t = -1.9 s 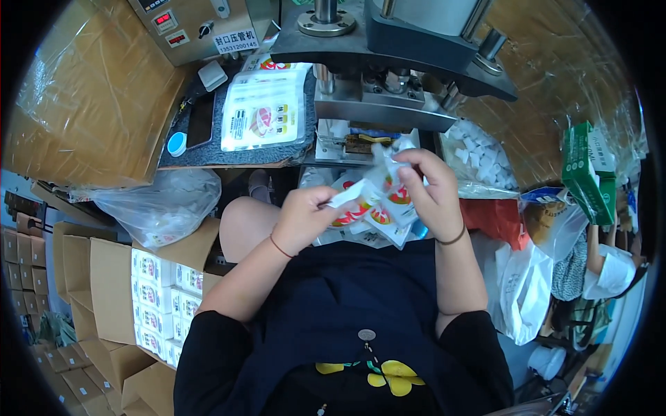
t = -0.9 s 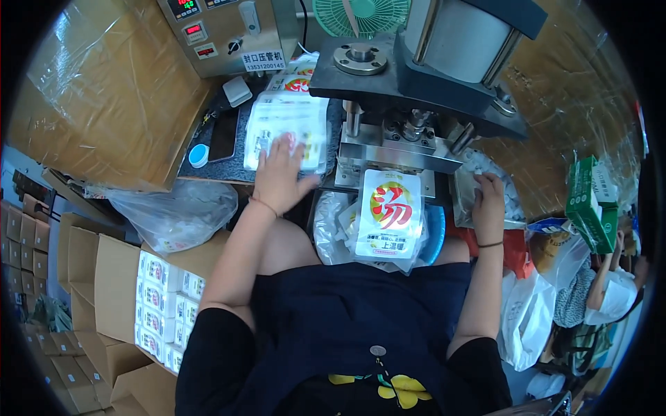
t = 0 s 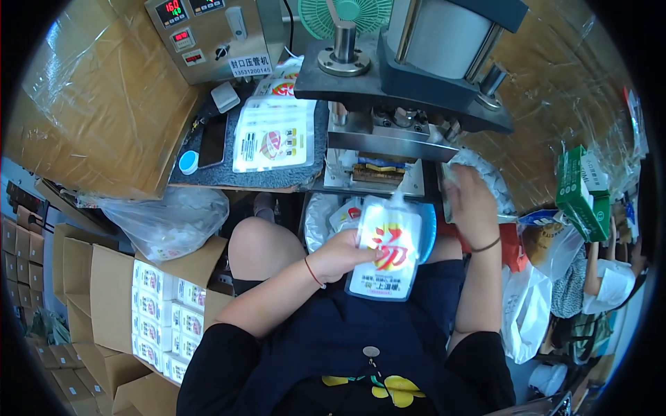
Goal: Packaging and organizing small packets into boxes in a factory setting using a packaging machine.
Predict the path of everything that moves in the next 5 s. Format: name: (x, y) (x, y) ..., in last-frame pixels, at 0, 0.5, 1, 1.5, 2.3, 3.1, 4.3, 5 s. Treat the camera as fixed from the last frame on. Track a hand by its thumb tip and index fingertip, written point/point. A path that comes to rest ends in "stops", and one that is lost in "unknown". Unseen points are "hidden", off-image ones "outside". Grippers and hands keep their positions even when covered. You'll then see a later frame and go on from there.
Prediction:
white printed pouch: (386, 251) (385, 212) (385, 212) (385, 212) hidden hidden hidden hidden
white printed pouch: (271, 147) (270, 145) (341, 218) (395, 257) hidden hidden hidden hidden
white printed pouch: hidden hidden (273, 148) (273, 148) (364, 231) (345, 217) (391, 191) (391, 191)
white printed pouch: hidden hidden hidden hidden hidden (401, 228) (397, 225) (443, 191)
white printed pouch: hidden hidden hidden hidden (280, 146) (280, 146) (322, 205) (391, 272)
small white plastic spout: hidden hidden hidden hidden (402, 206) (340, 170) hidden hidden
small white plastic spout: hidden hidden hidden hidden hidden hidden (367, 272) (399, 228)
left hand: (384, 254)/(392, 243) (309, 152)/(282, 127) (336, 223)/(334, 222) (387, 248)/(395, 249) (354, 238)/(352, 234) (330, 229)/(338, 218) (316, 211)/(321, 208) (384, 273)/(392, 273)
right hand: (450, 186)/(453, 170) (467, 185)/(470, 171) (419, 207)/(415, 199) (424, 201)/(419, 197) (399, 217)/(402, 201) (359, 261)/(353, 250) (375, 276)/(369, 268) (412, 237)/(407, 229)

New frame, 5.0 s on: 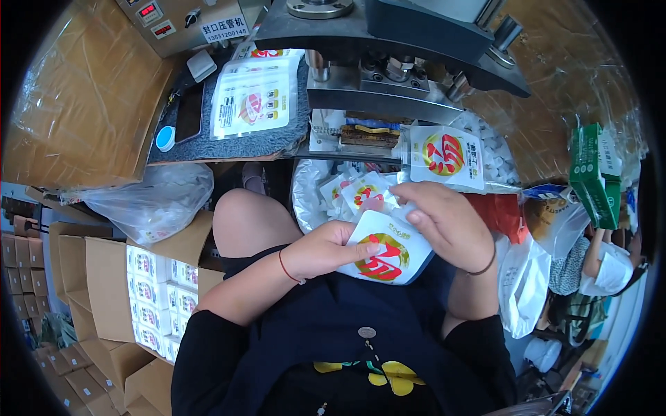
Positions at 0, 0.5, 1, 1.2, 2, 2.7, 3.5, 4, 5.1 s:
white printed pouch: (446, 157) (446, 157) (442, 164) (445, 165) (435, 187) (413, 228) stops
white printed pouch: (386, 249) (367, 211) (371, 186) (370, 178) (377, 182) hidden hidden hidden hidden
white printed pouch: (251, 109) (251, 109) (251, 109) (251, 109) (323, 187) (372, 190) (370, 183) (370, 183) hidden
white printed pouch: hidden hidden hidden hidden (251, 100) (251, 100) (303, 166) (386, 233) (369, 180)
white printed pouch: hidden hidden hidden hidden hidden hidden (248, 99) (248, 99) (303, 171)
small white plastic spout: (394, 200) (378, 151) (374, 129) hidden hidden hidden hidden hidden hidden
small white plastic spout: hidden hidden hidden hidden (422, 174) (379, 130) hidden hidden hidden
small white plastic spout: hidden hidden hidden hidden hidden hidden (415, 183) (399, 179) hidden
left hand: (378, 250)/(387, 248) (363, 215)/(375, 201) (369, 182)/(377, 171) (367, 173)/(374, 164) (314, 194)/(313, 191) (373, 189)/(380, 178) (296, 175)/(299, 170) (381, 229)/(391, 222) (293, 179)/(297, 176)
right hand: (409, 210)/(403, 201) (482, 171)/(473, 158) (473, 157)/(475, 143) (477, 160)/(481, 153) (438, 168)/(436, 161) (464, 161)/(469, 147) (423, 179)/(417, 172) (407, 181)/(399, 175) (466, 154)/(468, 142)

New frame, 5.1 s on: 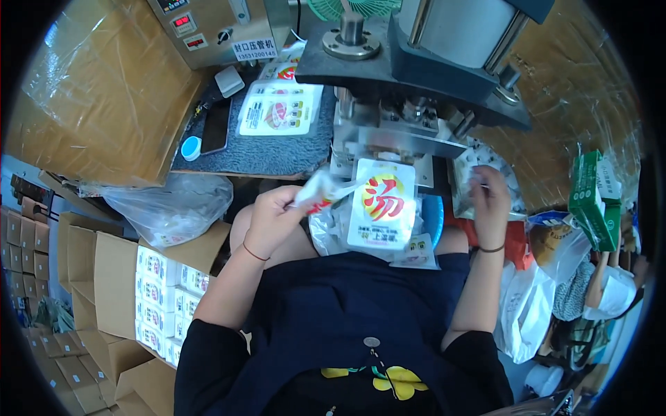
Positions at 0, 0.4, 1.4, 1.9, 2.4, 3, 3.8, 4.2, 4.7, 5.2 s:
white printed pouch: (323, 192) (378, 230) (386, 206) (386, 206) hidden hidden hidden hidden hidden hidden
white printed pouch: (276, 115) (276, 115) (276, 115) (330, 202) (398, 249) (386, 205) hidden hidden hidden hidden
white printed pouch: hidden hidden hidden (274, 116) (274, 116) (269, 110) (385, 252) (396, 256) (387, 205) (386, 208)
white printed pouch: hidden hidden hidden hidden hidden hidden (278, 105) (278, 105) (278, 105) (286, 124)
small white plastic spout: (476, 182) (428, 199) hidden hidden hidden hidden hidden hidden hidden hidden
small white plastic spout: hidden hidden hidden hidden hidden hidden (412, 207) (425, 211) (390, 155) hidden
small white plastic spout: hidden hidden hidden hidden hidden hidden hidden hidden (468, 170) (484, 175)
left hand: (312, 199)/(315, 197) (368, 234)/(366, 230) (328, 139)/(306, 114) (321, 208)/(323, 208) (392, 251)/(401, 246) (292, 125)/(276, 101) (385, 246)/(390, 243) (395, 249)/(400, 249) (382, 203)/(391, 195) (315, 166)/(306, 133)
right hand: (474, 182)/(476, 171) (424, 210)/(426, 200) (471, 178)/(475, 168) (426, 204)/(425, 198) (438, 187)/(434, 179) (471, 176)/(470, 163) (416, 203)/(415, 202) (429, 209)/(432, 209) (470, 176)/(472, 163) (484, 179)/(488, 169)

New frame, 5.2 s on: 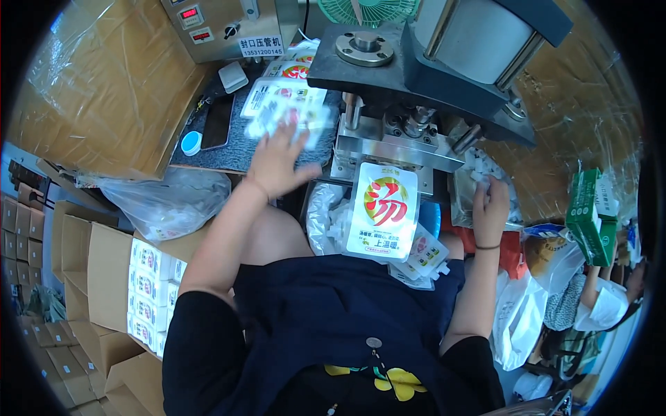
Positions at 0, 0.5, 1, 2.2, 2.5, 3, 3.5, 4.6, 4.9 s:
white printed pouch: (285, 124) (371, 233) (393, 252) (369, 215) (369, 215) hidden hidden hidden hidden
white printed pouch: hidden (279, 105) (279, 105) (269, 130) (284, 173) (381, 258) (388, 240) (391, 227) hidden
white printed pouch: hidden hidden hidden hidden (270, 129) (270, 129) (270, 129) (362, 223) (395, 259)
small white plastic spout: (483, 182) (394, 187) (413, 212) hidden hidden hidden hidden hidden hidden
small white plastic spout: hidden hidden hidden (471, 175) (483, 190) (408, 208) (402, 187) hidden hidden
small white plastic spout: hidden hidden hidden hidden hidden hidden (468, 176) (432, 196) (413, 213)
left hand: (313, 166)/(305, 132) (361, 224)/(359, 223) (388, 239)/(393, 247) (300, 120)/(280, 100) (297, 187)/(301, 164) (382, 244)/(384, 251) (385, 245)/(396, 232) (358, 231)/(353, 229) (391, 255)/(397, 256)
right hand: (483, 186)/(487, 177) (399, 193)/(398, 185) (416, 212)/(419, 208) (476, 186)/(478, 173) (476, 192)/(484, 182) (410, 204)/(413, 199) (467, 184)/(470, 169) (423, 204)/(428, 191) (419, 209)/(420, 209)

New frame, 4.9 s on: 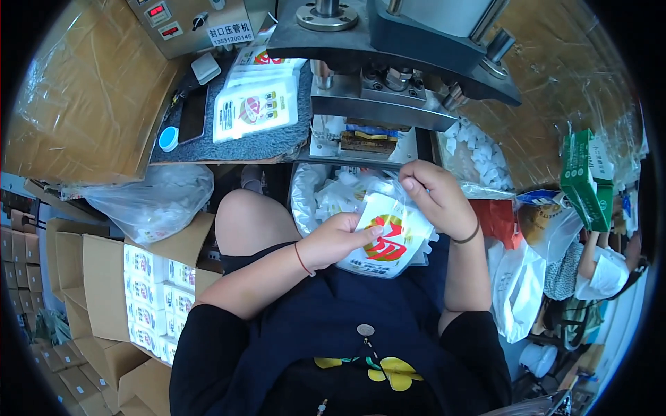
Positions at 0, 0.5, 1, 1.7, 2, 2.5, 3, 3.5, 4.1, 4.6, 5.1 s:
white printed pouch: (386, 236) (388, 231) (391, 231) (394, 234) (372, 194) (370, 189) hidden hidden hidden hidden hidden
white printed pouch: (252, 111) (252, 111) (252, 111) (252, 111) (252, 111) (254, 124) (359, 202) (372, 190) (358, 188) stops
white printed pouch: hidden hidden hidden hidden hidden hidden (254, 110) (254, 110) (273, 155) (369, 217) (391, 240)
small white plastic spout: (400, 186) (405, 182) (416, 182) (415, 188) (375, 137) hidden hidden hidden hidden hidden hidden
small white plastic spout: hidden hidden hidden hidden hidden (463, 154) (383, 162) (383, 136) hidden hidden hidden
small white plastic spout: hidden hidden hidden hidden hidden hidden hidden hidden (475, 152) (396, 168) (414, 191)
left hand: (381, 231)/(388, 232) (384, 230)/(394, 231) (386, 229)/(389, 232) (389, 235)/(397, 231) (368, 195)/(376, 185) (283, 152)/(277, 122) (347, 209)/(351, 204) (373, 195)/(380, 184) (283, 168)/(289, 148) (361, 222)/(360, 221) (387, 237)/(387, 245)
right hand: (405, 181)/(406, 181) (412, 186)/(410, 184) (417, 175)/(416, 174) (415, 187)/(413, 185) (453, 153)/(450, 140) (463, 160)/(468, 149) (392, 162)/(396, 156) (469, 163)/(479, 149) (471, 154)/(479, 144) (391, 177)/(397, 165) (416, 191)/(419, 187)

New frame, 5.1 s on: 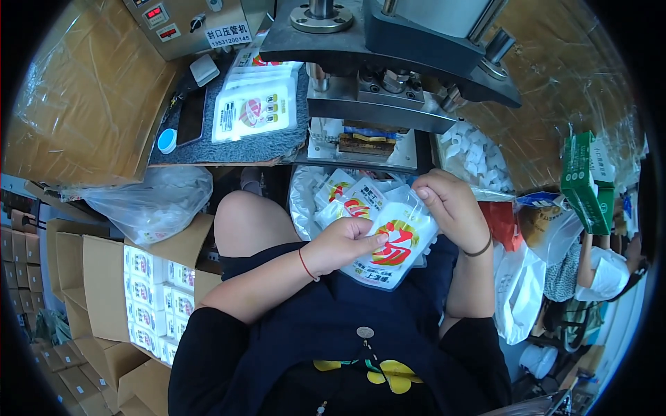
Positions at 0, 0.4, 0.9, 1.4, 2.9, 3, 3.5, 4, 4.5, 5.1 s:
white printed pouch: (389, 242) (391, 240) (365, 191) (365, 190) hidden hidden hidden hidden hidden hidden
white printed pouch: (251, 112) (251, 112) (251, 112) (264, 159) (367, 188) (367, 188) hidden hidden hidden hidden
white printed pouch: hidden hidden hidden (249, 114) (302, 167) (314, 179) (384, 236) (370, 199) (365, 189) hidden
white printed pouch: hidden hidden hidden hidden (249, 112) (249, 112) (249, 112) (249, 112) (251, 123) (366, 215)
small white plastic spout: hidden hidden hidden hidden (454, 170) (441, 176) (414, 189) (375, 141) hidden hidden
small white plastic spout: hidden hidden hidden hidden hidden hidden hidden hidden (453, 152) (388, 171)
left hand: (385, 239)/(386, 247) (386, 235)/(393, 238) (362, 188)/(370, 175) (275, 168)/(281, 154) (285, 174)/(289, 168) (297, 182)/(300, 179) (378, 228)/(386, 232) (369, 201)/(376, 191) (273, 143)/(273, 117) (355, 216)/(358, 215)
right hand: (415, 193)/(418, 189) (415, 188)/(415, 184) (453, 163)/(456, 149) (452, 177)/(457, 179) (446, 172)/(455, 160) (434, 178)/(444, 165) (415, 184)/(419, 187) (455, 160)/(455, 146) (462, 158)/(460, 143) (403, 179)/(402, 172)

